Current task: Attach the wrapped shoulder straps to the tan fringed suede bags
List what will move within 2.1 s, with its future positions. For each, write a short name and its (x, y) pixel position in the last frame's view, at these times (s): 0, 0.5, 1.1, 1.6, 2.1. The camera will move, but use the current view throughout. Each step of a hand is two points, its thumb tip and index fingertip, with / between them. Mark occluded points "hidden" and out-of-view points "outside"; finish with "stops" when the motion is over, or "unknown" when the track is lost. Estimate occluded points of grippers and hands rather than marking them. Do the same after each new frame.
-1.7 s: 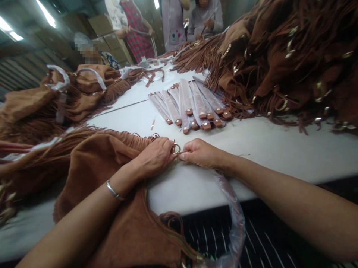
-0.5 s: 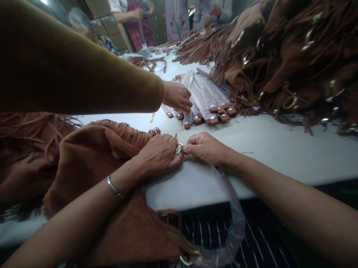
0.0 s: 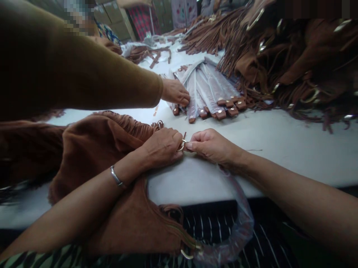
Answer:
tan fringed suede bag: (109, 179) (108, 177) (105, 182) (108, 171) (111, 160)
plastic-wrapped shoulder strap: (245, 220) (246, 223) (238, 238) (243, 236) (248, 233)
left hand: (179, 147)/(177, 144) (182, 147)/(176, 145) (180, 155)/(178, 151) unknown
right hand: (185, 146)/(193, 150) (185, 148)/(193, 154) (182, 157)/(191, 162) unknown

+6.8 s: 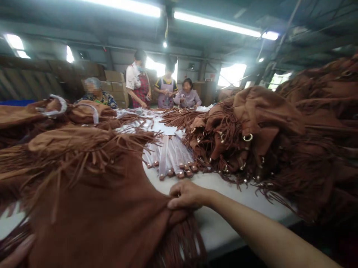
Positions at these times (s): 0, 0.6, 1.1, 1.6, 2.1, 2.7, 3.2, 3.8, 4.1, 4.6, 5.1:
tan fringed suede bag: (101, 212) (110, 216) (116, 219) (96, 204) (92, 223) (92, 223) (92, 223) (112, 213) (113, 201) (115, 233) (113, 240)
plastic-wrapped shoulder strap: hidden hidden hidden (160, 153) (157, 161) (149, 189) (153, 204) (202, 190) (201, 188) (199, 189) (188, 196)
right hand: (167, 205)/(169, 202) (216, 177)/(219, 181) (177, 162)/(177, 168) (155, 147)/(160, 145) (149, 155)/(150, 157) (139, 185)/(147, 190) (117, 165)/(121, 173) (153, 180)/(156, 183) (155, 180)/(155, 183) (153, 171)/(155, 177) (148, 177)/(152, 178)

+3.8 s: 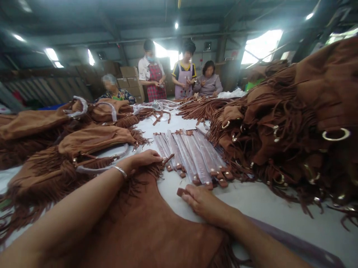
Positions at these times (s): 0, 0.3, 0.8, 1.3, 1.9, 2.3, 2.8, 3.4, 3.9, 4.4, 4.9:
tan fringed suede bag: (137, 231) (138, 219) outside outside outside outside outside outside stops
plastic-wrapped shoulder strap: (260, 227) (256, 221) (264, 235) (247, 248) (233, 245) (230, 239) (229, 243) (231, 242) stops
left hand: (165, 160)/(160, 162) (166, 160)/(163, 162) (168, 191)/(170, 181) (172, 206)/(173, 189) (168, 210)/(167, 194) (169, 212)/(170, 197) (169, 212)/(171, 199) (169, 210)/(170, 196) stops
right hand: (182, 196)/(185, 201) (185, 198)/(185, 199) (184, 191)/(187, 198) (178, 200)/(182, 199) (178, 198)/(183, 201) (177, 197)/(182, 202) (176, 194)/(179, 204) (179, 191)/(179, 202) (178, 191)/(179, 203) (182, 190)/(181, 198) (180, 198)/(181, 200)

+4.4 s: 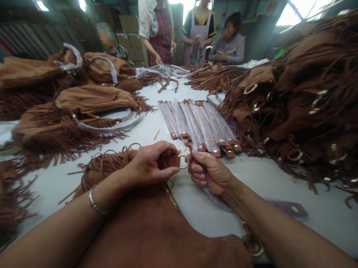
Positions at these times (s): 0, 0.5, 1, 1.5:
left hand: (175, 169)/(175, 155) (175, 168)/(176, 155) (174, 167)/(177, 156) (174, 173)/(179, 161)
right hand: (191, 153)/(188, 160) (187, 159)/(188, 162) (183, 160)/(187, 163) (183, 165)/(188, 168)

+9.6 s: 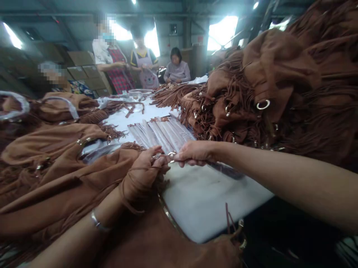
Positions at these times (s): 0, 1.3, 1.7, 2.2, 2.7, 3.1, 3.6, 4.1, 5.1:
tan fringed suede bag: (143, 238) outside outside outside outside outside outside outside outside
plastic-wrapped shoulder strap: (215, 166) (211, 154) (208, 147) (199, 142) (201, 150) (202, 157) (205, 161) (201, 157) (198, 176)
left hand: (167, 159)/(166, 149) (181, 211)/(188, 189) (209, 189)/(203, 189) (198, 174)/(194, 183) (202, 191)/(194, 179) (192, 203)/(179, 184) (185, 198)/(170, 172) (224, 231)/(224, 208) (193, 207)/(185, 184)
right hand: (175, 157)/(182, 167) (205, 144)/(208, 148) (204, 134)/(209, 139) (195, 140)/(196, 146) (183, 186)/(176, 168) (184, 185)/(187, 187) (184, 201)/(182, 199) (201, 168)/(206, 174) (182, 185)/(195, 188)

